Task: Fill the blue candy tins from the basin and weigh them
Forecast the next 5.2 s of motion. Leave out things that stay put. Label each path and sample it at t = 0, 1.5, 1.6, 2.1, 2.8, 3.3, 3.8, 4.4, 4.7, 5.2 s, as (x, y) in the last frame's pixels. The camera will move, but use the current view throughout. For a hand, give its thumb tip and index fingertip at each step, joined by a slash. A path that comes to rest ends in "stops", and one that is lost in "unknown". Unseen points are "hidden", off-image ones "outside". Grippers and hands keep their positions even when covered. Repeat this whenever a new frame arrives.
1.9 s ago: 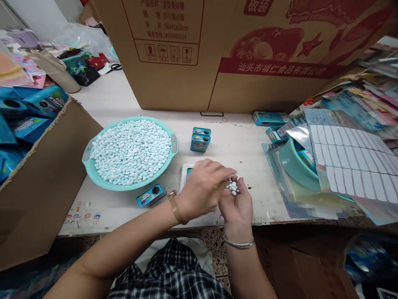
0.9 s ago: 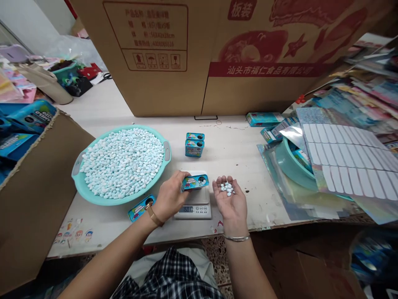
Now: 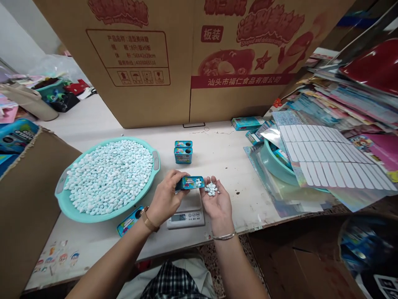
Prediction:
blue candy tin: (192, 183) (180, 189) (182, 189) (181, 189) (187, 188) (185, 205) (187, 195) (186, 178) (187, 159) (183, 163)
handful of pale candies: (211, 189) (226, 194) hidden hidden hidden hidden hidden hidden hidden hidden
left hand: (187, 188)/(192, 177) (174, 198)/(173, 178) (178, 198)/(178, 178) (178, 198)/(175, 180) (184, 199)/(184, 177) (174, 210)/(184, 198) (179, 200)/(184, 188) (184, 180)/(184, 174) (182, 165)/(188, 161) (145, 208)/(144, 189)
right hand: (215, 181)/(215, 179) (227, 178)/(222, 183) (213, 177)/(209, 183) (186, 184)/(187, 172) (215, 180)/(214, 183) (189, 170)/(189, 172) (189, 174)/(191, 177) (220, 186)/(220, 188) (213, 187)/(212, 190) (213, 191)/(212, 192)

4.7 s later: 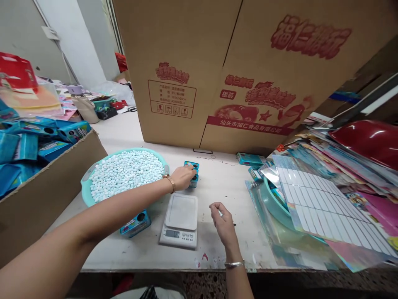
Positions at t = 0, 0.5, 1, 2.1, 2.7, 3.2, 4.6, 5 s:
blue candy tin: (135, 223) (135, 223) (137, 224) (182, 198) (184, 201) (186, 202) (183, 202) (183, 202)
handful of pale candies: hidden hidden (218, 227) (213, 198) (202, 194) hidden hidden hidden
left hand: (189, 181)/(194, 178) (154, 207)/(156, 191) (133, 232)/(141, 213) (154, 208)/(152, 190) (184, 212)/(187, 190) (191, 209)/(191, 195) (177, 213)/(181, 197) (183, 213)/(187, 202)
right hand: (212, 206)/(211, 210) (211, 210)/(210, 212) (217, 213)/(218, 216) (217, 185)/(215, 186) (206, 180)/(204, 182) (203, 181)/(200, 182) (203, 182)/(200, 183) (200, 185)/(196, 187)

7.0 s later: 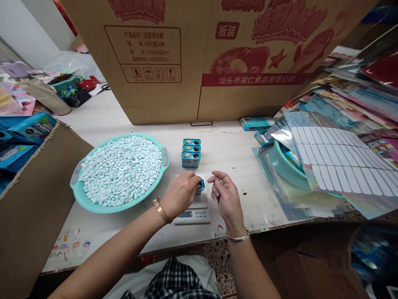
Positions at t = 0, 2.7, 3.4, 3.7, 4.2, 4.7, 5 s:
blue candy tin: (197, 186) (185, 163) stops
pair of blue candy tins: hidden hidden outside (75, 247) (116, 239) (101, 271) (63, 242)
left hand: (199, 184)/(202, 184) outside unknown

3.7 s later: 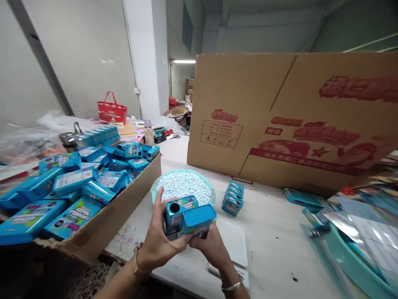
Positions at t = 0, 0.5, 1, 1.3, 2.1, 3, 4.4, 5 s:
pair of blue candy tins: (189, 218) (197, 231) (190, 245) (178, 214) (177, 188) (174, 187) (180, 179) (176, 182)
left hand: (188, 229)/(164, 188) (175, 242)/(191, 231) (176, 250)/(192, 221) (170, 211)/(179, 196) (172, 173)/(180, 182) (173, 195)/(173, 180) (183, 188)/(179, 172) (178, 190)/(174, 174)
right hand: (186, 238)/(187, 228) (220, 220)/(212, 247) (205, 219)/(212, 256) (188, 239)/(191, 209) (179, 203)/(190, 183) (186, 176)/(186, 174) (185, 160)/(183, 166) (187, 160)/(183, 165)

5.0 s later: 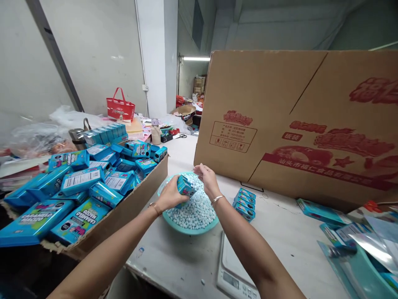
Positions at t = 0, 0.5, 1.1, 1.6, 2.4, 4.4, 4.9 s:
pair of blue candy tins: (185, 188) (171, 192) (188, 183) (187, 182) (189, 184) hidden (166, 189)
left hand: (187, 196)/(183, 178) (173, 199)/(172, 187) (190, 191)/(185, 177) stops

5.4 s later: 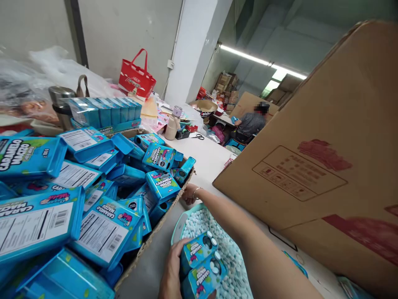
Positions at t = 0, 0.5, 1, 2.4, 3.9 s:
pair of blue candy tins: (203, 265) (215, 272) outside (227, 276) (242, 271)
left hand: (205, 280)/(188, 239) (232, 298)/(205, 245) outside/(234, 283) outside/(222, 247) (249, 298)/(238, 247)

